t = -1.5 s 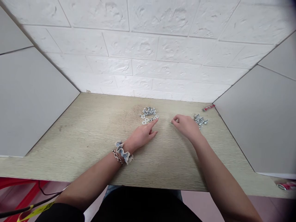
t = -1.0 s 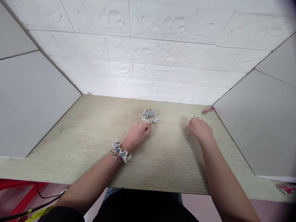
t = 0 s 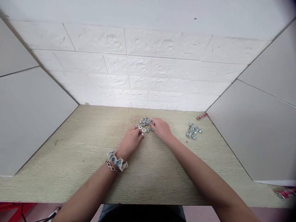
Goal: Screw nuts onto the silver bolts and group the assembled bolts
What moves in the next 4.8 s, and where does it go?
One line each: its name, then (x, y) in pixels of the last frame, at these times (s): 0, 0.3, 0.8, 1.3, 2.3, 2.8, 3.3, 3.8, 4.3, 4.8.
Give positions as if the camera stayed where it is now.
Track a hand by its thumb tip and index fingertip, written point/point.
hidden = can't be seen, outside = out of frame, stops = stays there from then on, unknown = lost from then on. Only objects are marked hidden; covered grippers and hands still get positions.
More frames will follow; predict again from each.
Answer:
silver bolt: (152, 122) (154, 122) (163, 129) (151, 134) (150, 137) (150, 137) (151, 136) (147, 132) (147, 133) (150, 133)
flat silver washer: (142, 134) (142, 135) (144, 135) (150, 134) (149, 136) (150, 137) (152, 136) (151, 135) stops
left hand: (143, 135)/(142, 135) (145, 137)/(143, 136) (146, 139)/(145, 138) (151, 135)/(151, 134) (149, 133)/(149, 134) (150, 134)/(150, 137) (151, 138)/(152, 139) (149, 130)/(147, 132) (150, 132)/(148, 133) (149, 136)/(151, 135)
right hand: (152, 123)/(150, 123) (154, 123)/(153, 123) (164, 127)/(164, 125) (152, 135)/(153, 133) (150, 139)/(150, 134) (150, 139)/(150, 135) (150, 141)/(149, 134) (155, 137)/(152, 130) (154, 136)/(153, 136) (153, 136)/(150, 132)

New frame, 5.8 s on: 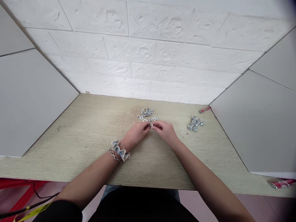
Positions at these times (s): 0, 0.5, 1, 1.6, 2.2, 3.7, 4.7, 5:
right hand: (152, 127)/(151, 126) (155, 124)/(154, 126) (156, 123)/(157, 131) (153, 126)/(153, 128) (153, 129)/(150, 126) (154, 123)/(155, 127) (155, 123)/(157, 133) (153, 127)/(152, 126)

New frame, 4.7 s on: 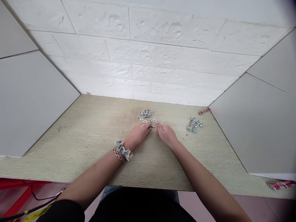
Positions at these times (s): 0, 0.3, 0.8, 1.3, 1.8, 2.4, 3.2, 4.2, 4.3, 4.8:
right hand: (155, 125)/(157, 134) (153, 128)/(152, 127) (153, 126)/(154, 129) (154, 125)/(154, 130) (153, 126)/(153, 129) (152, 128)/(152, 129) (152, 127)/(151, 129) (153, 129)/(152, 129) stops

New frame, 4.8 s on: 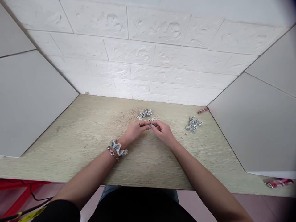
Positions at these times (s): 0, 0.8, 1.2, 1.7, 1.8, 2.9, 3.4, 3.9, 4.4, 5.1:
silver bolt: (151, 125) (152, 125) (169, 119) (178, 118) stops
silver bolt: hidden hidden hidden hidden hidden hidden (140, 117) (151, 123) (150, 122) (149, 121)
left hand: (151, 127)/(152, 127) (151, 127)/(153, 125) (148, 125)/(149, 125) (144, 122)/(145, 124) (142, 121)/(142, 123) (143, 118)/(145, 113) (144, 117)/(145, 112) (152, 126)/(154, 122) (151, 122)/(153, 121) (147, 120)/(150, 119)
right hand: (152, 127)/(150, 126) (152, 125)/(152, 125) (170, 118)/(170, 119) (179, 118)/(180, 120) (177, 117)/(180, 118) (154, 125)/(153, 119) (155, 123)/(154, 121) (159, 119)/(157, 119) (158, 120)/(155, 121) (160, 121)/(158, 121)

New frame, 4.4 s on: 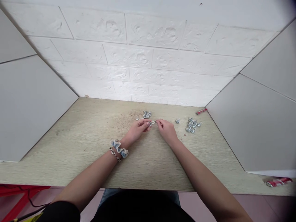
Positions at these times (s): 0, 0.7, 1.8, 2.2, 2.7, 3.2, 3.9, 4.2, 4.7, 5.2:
silver bolt: (150, 124) (149, 122) (152, 125) (152, 125) (166, 124) (178, 122) hidden hidden hidden hidden
silver bolt: hidden hidden hidden hidden hidden hidden hidden hidden (146, 115) (152, 122)
left hand: (151, 124)/(152, 122) (147, 122)/(149, 121) (150, 123)/(152, 125) (150, 124)/(150, 127) (151, 123)/(153, 128) (153, 127)/(154, 130) (145, 118)/(147, 114) (149, 120)/(149, 113) (147, 118)/(149, 114) (154, 125)/(154, 126)
right hand: (157, 122)/(155, 123) (159, 122)/(157, 122) (152, 127)/(150, 125) (151, 127)/(150, 127) (166, 124)/(167, 127) (178, 124)/(179, 127) (172, 116)/(172, 113) (170, 117)/(170, 113) (159, 122)/(157, 117) (154, 124)/(151, 122)

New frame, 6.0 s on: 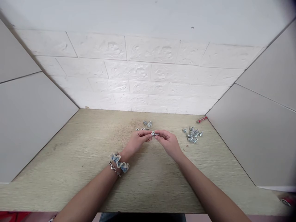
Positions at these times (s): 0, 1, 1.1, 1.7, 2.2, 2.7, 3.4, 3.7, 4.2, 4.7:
silver bolt: (155, 134) (178, 132) (180, 132) hidden hidden hidden hidden hidden hidden hidden
silver bolt: hidden hidden hidden hidden (150, 123) (152, 128) (148, 141) (148, 140) (151, 142) (152, 138)
flat silver washer: hidden hidden hidden hidden hidden (140, 136) (140, 136) (140, 136) (140, 136) (147, 135)
left hand: (153, 136)/(155, 134) (143, 131)/(145, 129) (140, 130)/(142, 128) (144, 132)/(147, 130) (144, 134)/(146, 134) (142, 129)/(142, 128) (140, 130)/(138, 135) (141, 130)/(138, 135) (141, 133)/(144, 131) (148, 134)/(148, 139)
right hand: (155, 137)/(154, 133) (180, 132)/(177, 134) (182, 133)/(179, 134) (156, 136)/(154, 131) (150, 125)/(149, 121) (151, 128)/(151, 128) (146, 142)/(144, 137) (146, 142)/(145, 138) (148, 143)/(146, 142) (149, 141)/(150, 141)

